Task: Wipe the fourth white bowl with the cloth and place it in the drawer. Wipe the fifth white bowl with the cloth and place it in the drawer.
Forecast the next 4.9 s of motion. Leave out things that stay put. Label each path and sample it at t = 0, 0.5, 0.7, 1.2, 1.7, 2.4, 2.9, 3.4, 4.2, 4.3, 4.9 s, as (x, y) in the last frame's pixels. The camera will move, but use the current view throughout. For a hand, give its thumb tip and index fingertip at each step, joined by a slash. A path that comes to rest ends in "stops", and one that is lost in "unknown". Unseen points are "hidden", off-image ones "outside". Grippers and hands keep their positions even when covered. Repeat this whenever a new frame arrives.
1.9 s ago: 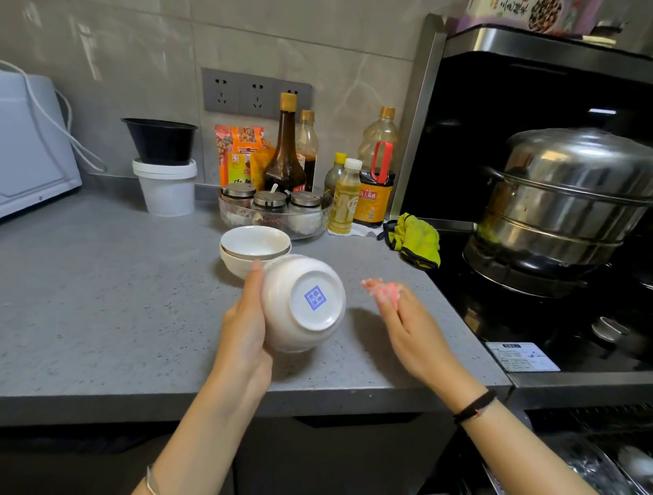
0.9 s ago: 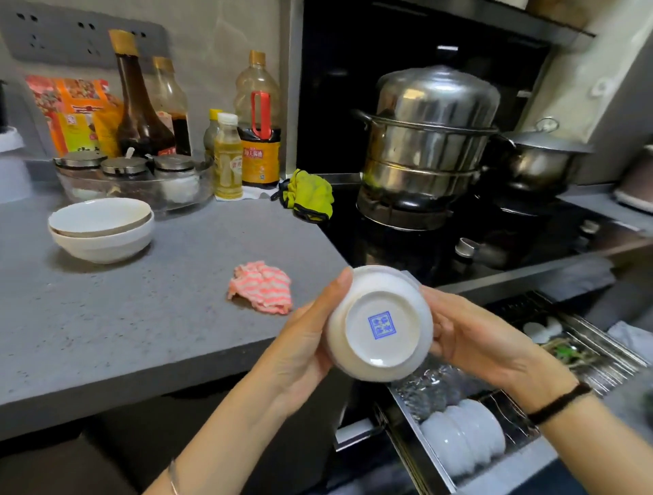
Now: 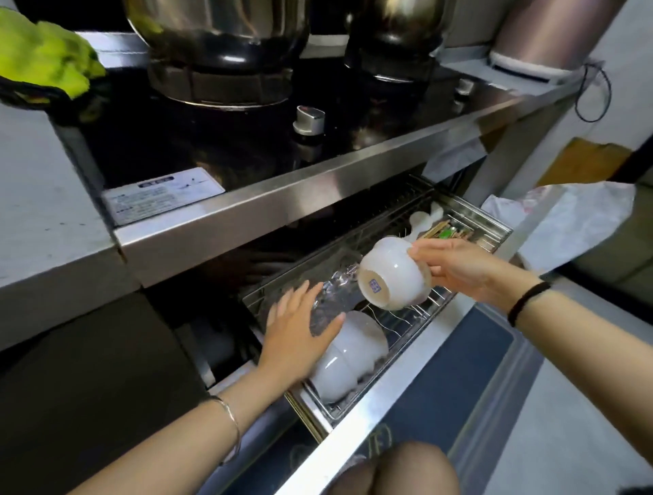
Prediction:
white bowl with blue stamp: (394, 275) (388, 298) (385, 309) (377, 324) (378, 322) (382, 327) (382, 327) hidden hidden hidden hidden
left hand: (345, 312)/(323, 278) (339, 319)/(322, 287) (340, 321)/(321, 288) (339, 319)/(321, 288) (339, 319)/(320, 291) (342, 316)/(328, 291) (178, 209)/(202, 218) outside unknown
right hand: (407, 253)/(398, 253) (388, 281)/(388, 282) (383, 290)/(380, 290) (371, 307)/(365, 311) (374, 306)/(371, 311) (377, 273)/(369, 274) (272, 196)/(244, 187) outside unknown

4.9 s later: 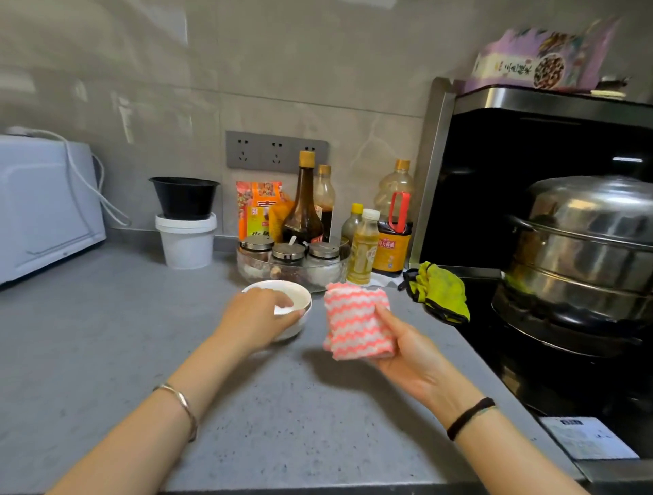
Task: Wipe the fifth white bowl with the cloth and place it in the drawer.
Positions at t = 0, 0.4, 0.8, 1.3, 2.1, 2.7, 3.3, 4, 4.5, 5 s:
pink and white striped cloth: (358, 322) (360, 322) (430, 302) (454, 323) (403, 323) (417, 321) (458, 320) (380, 347) (410, 317) (450, 314)
white bowl with blue stamp: (280, 299) (287, 300) (347, 295) (419, 371) (403, 374) (406, 367) (422, 364) (369, 376) (391, 359) (409, 363)
left hand: (301, 309)/(292, 308) (294, 284)/(279, 309) (319, 256)/(340, 276) (409, 310)/(409, 355) (375, 306)/(416, 332) (371, 296)/(407, 333) (384, 300)/(409, 336) (350, 286)/(386, 326) (350, 288)/(379, 328) (362, 287)/(381, 334)
right hand: (370, 305)/(352, 310) (371, 310)/(354, 313) (447, 283)/(417, 269) (444, 324)/(422, 323) (401, 338)/(378, 298) (422, 313)/(395, 281) (440, 298)/(416, 299) (377, 338)/(356, 288) (406, 295)/(374, 275) (435, 283)/(411, 329)

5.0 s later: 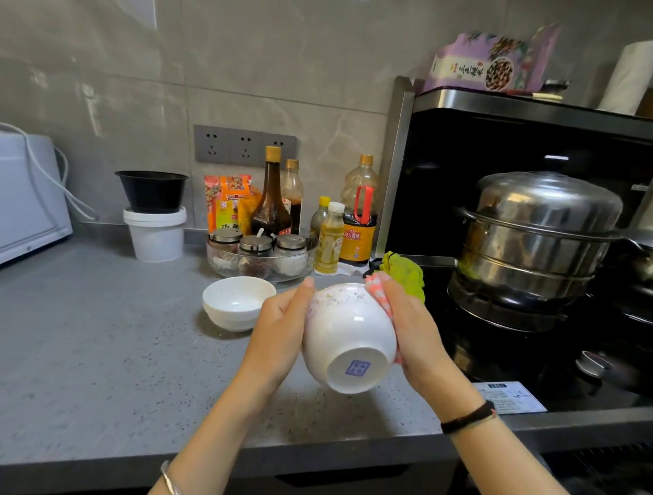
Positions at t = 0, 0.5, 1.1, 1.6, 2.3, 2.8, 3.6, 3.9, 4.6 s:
pink and white striped cloth: (380, 293) (316, 324) (351, 300) (373, 303) (367, 295) (355, 293) (385, 290) (359, 300) (316, 327)
white bowl with blue stamp: (348, 337) (319, 354) (331, 335) (333, 333) (341, 339) (328, 327) (355, 345) (351, 365) hidden
left hand: (307, 272)/(325, 313) (300, 265)/(320, 314) (294, 268)/(318, 312) (284, 268)/(310, 307) (311, 270)/(319, 325) (288, 270)/(318, 306) (308, 273)/(339, 312) (330, 281)/(323, 342) (297, 281)/(332, 319)
right hand: (372, 267)/(350, 308) (319, 316)/(311, 267) (347, 278)/(335, 249) (356, 269)/(329, 289) (351, 273)/(332, 287) (341, 284)/(338, 246) (381, 266)/(362, 293) (354, 276)/(350, 327) (308, 319)/(302, 277)

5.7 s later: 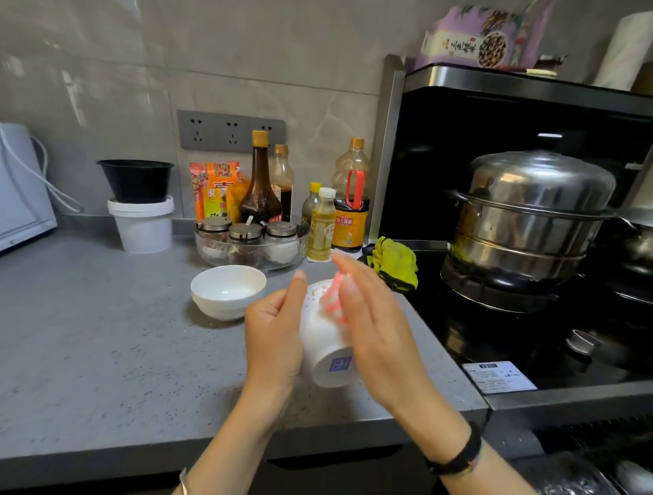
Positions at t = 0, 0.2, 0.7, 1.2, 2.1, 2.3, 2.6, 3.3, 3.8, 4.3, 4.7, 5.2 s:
pink and white striped cloth: (336, 297) (321, 314) (342, 304) (394, 312) (318, 321) (316, 353) (309, 382) (305, 363) (327, 342) (335, 346) (310, 361) (321, 366)
white bowl with blue stamp: (329, 335) (314, 342) (326, 332) (342, 307) (306, 330) (294, 329) (314, 331) (313, 315) (332, 307) (323, 319) (318, 316) (329, 327)
left hand: (302, 270)/(318, 308) (301, 269)/(329, 295) (298, 273)/(323, 295) (278, 272)/(325, 283) (307, 337)/(325, 326) (274, 324)/(304, 321) (283, 316)/(288, 297) (290, 286)/(300, 280) (307, 305)/(308, 274) (303, 306)/(312, 296) (290, 287)/(303, 286) (305, 298)/(319, 294)
right hand: (341, 283)/(318, 256) (318, 302)/(307, 260) (343, 266)/(312, 259) (397, 278)/(381, 306) (309, 314)/(327, 314) (309, 402)/(301, 335) (283, 439)/(269, 354) (298, 397)/(265, 333) (317, 392)/(300, 342) (337, 351)/(323, 340) (306, 373)/(285, 337) (311, 412)/(287, 358)

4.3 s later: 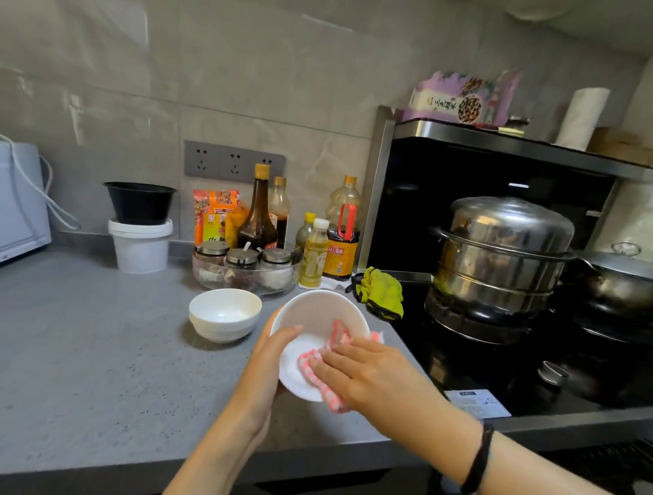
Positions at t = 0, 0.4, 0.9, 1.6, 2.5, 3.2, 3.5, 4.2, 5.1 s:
pink and white striped cloth: (329, 367) (307, 381) (316, 386) (324, 363) (335, 359) (333, 366) (327, 382) (333, 359) (322, 355)
white bowl with blue stamp: (319, 341) (315, 338) (324, 349) (319, 345) (332, 328) (326, 349) (323, 354) (318, 357) (332, 321)
left hand: (302, 329)/(310, 320) (292, 311)/(302, 310) (303, 321)/(316, 318) (298, 317)/(311, 311) (308, 331)/(319, 321) (307, 314)/(318, 309) (305, 315)/(319, 308) (302, 323)/(314, 312) (319, 315)/(313, 288)
right hand: (331, 372)/(318, 361) (303, 392)/(284, 357) (307, 429)/(284, 377) (325, 388)/(312, 364) (321, 380)/(318, 353) (330, 410)/(317, 364) (328, 410)/(309, 372) (355, 383)/(335, 354) (308, 351)/(308, 362)

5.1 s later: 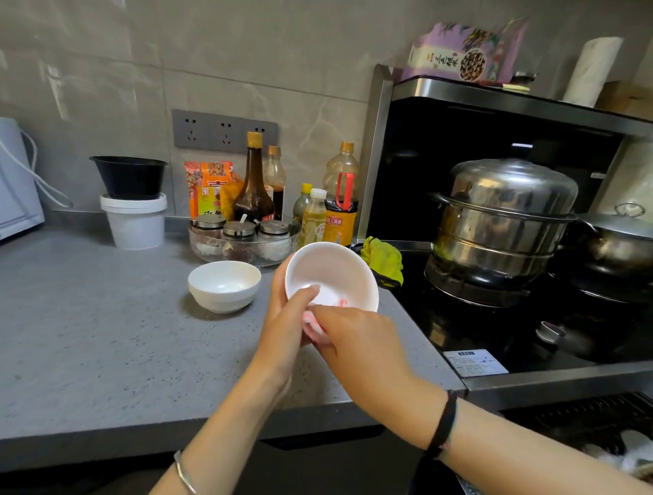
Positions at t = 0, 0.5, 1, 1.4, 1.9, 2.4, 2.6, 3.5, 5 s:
pink and white striped cloth: (321, 319) (348, 296) (321, 322) (315, 329) (334, 347) (401, 326) (406, 345) (370, 491) (387, 472)
white bowl with blue stamp: (331, 286) (338, 325) (331, 310) (326, 313) (327, 330) (349, 371) (351, 396) (352, 494) (339, 456)
left hand: (317, 281)/(310, 253) (326, 306)/(348, 284) (308, 285)/(329, 295) (302, 285)/(321, 292) (308, 298)/(331, 316) (304, 315)/(352, 334) (304, 349)/(351, 352) (322, 440)/(356, 446) (296, 414)/(333, 411)
right hand: (306, 316)/(308, 327) (386, 307)/(330, 289) (301, 379)/(298, 296) (305, 382)/(292, 314) (308, 367)/(332, 370) (375, 326)/(374, 334) (382, 334)/(365, 332) outside/(355, 453) (386, 492)/(370, 420)

